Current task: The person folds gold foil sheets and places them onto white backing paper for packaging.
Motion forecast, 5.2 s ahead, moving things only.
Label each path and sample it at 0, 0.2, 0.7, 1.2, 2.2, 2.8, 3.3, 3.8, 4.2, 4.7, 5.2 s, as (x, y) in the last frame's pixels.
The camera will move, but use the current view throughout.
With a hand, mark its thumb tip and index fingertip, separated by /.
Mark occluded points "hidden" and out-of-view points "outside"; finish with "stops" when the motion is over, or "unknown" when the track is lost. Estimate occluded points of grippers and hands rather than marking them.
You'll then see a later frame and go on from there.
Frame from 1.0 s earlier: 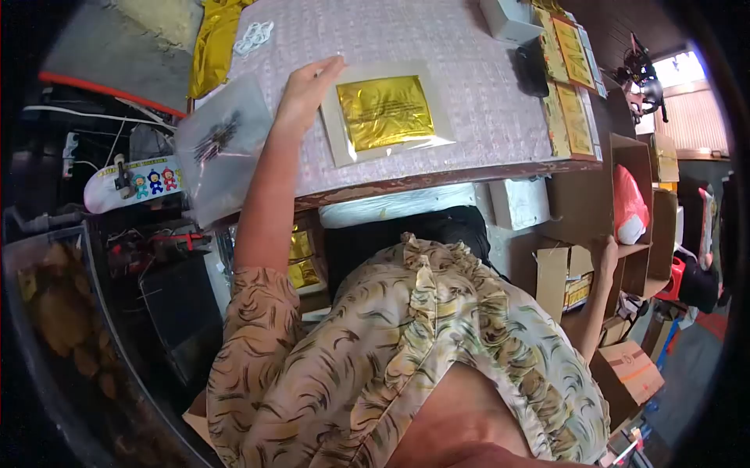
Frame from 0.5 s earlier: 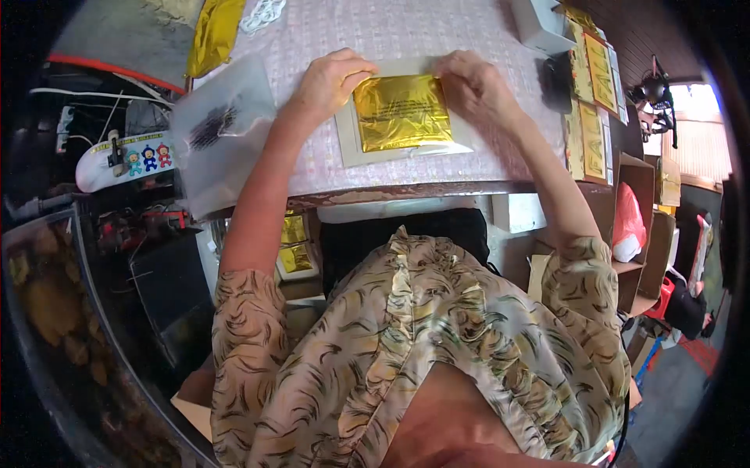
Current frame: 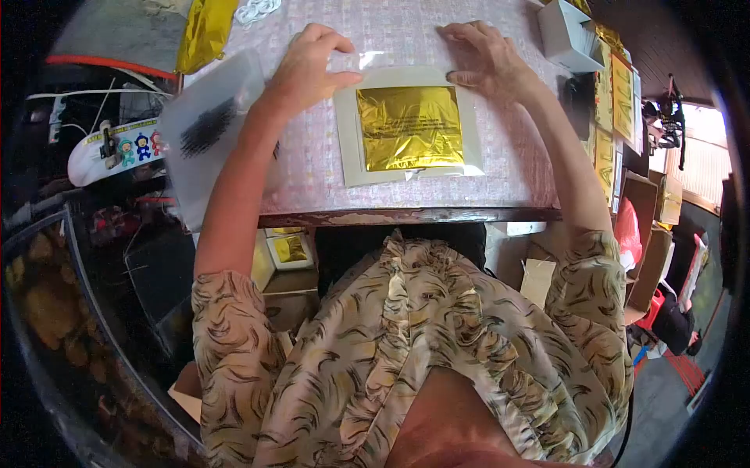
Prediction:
gold foil on white backing in a clear sleeve: (409, 126) (406, 130) (408, 132) (408, 129) (406, 122) (405, 119) (402, 118) (407, 119) (406, 118) (421, 131) (373, 210)
left hand: (350, 68)/(349, 45) (354, 77)/(358, 55) (354, 77)/(367, 71) (342, 88)/(367, 78) (327, 100)/(358, 85) (370, 99)/(365, 57) (398, 132)/(385, 67) (396, 137)/(382, 69) (385, 130)/(373, 71) (428, 100)/(412, 93) (238, 271)/(253, 231)
right hand: (456, 70)/(446, 30) (454, 75)/(440, 34) (455, 83)/(447, 68) (463, 84)/(450, 69) (430, 106)/(450, 65) (431, 108)/(451, 67) (425, 108)/(450, 68) (433, 115)/(455, 73) (457, 105)/(473, 69) (474, 92)/(466, 84) (492, 161)/(490, 190)

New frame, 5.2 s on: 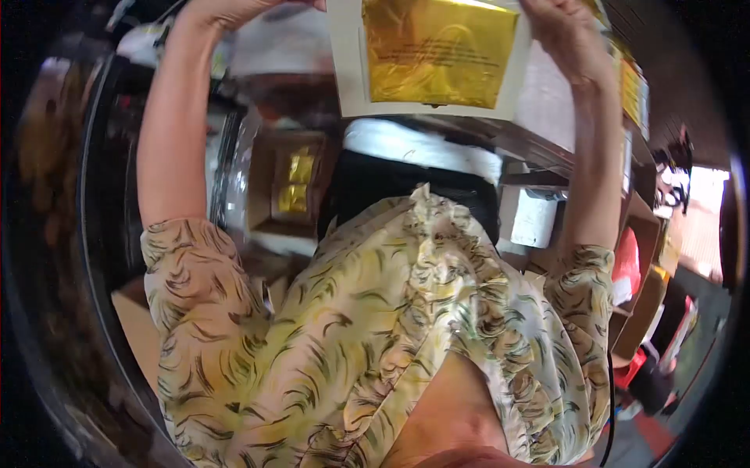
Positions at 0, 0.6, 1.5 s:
gold foil on white backing in a clear sleeve: (434, 49) (259, 193) (285, 182)
left hand: outside (243, 228)/(246, 228) (218, 137)/(215, 131)
right hand: outside/(524, 7) (462, 66)/(443, 60) (500, 68)/(490, 67)

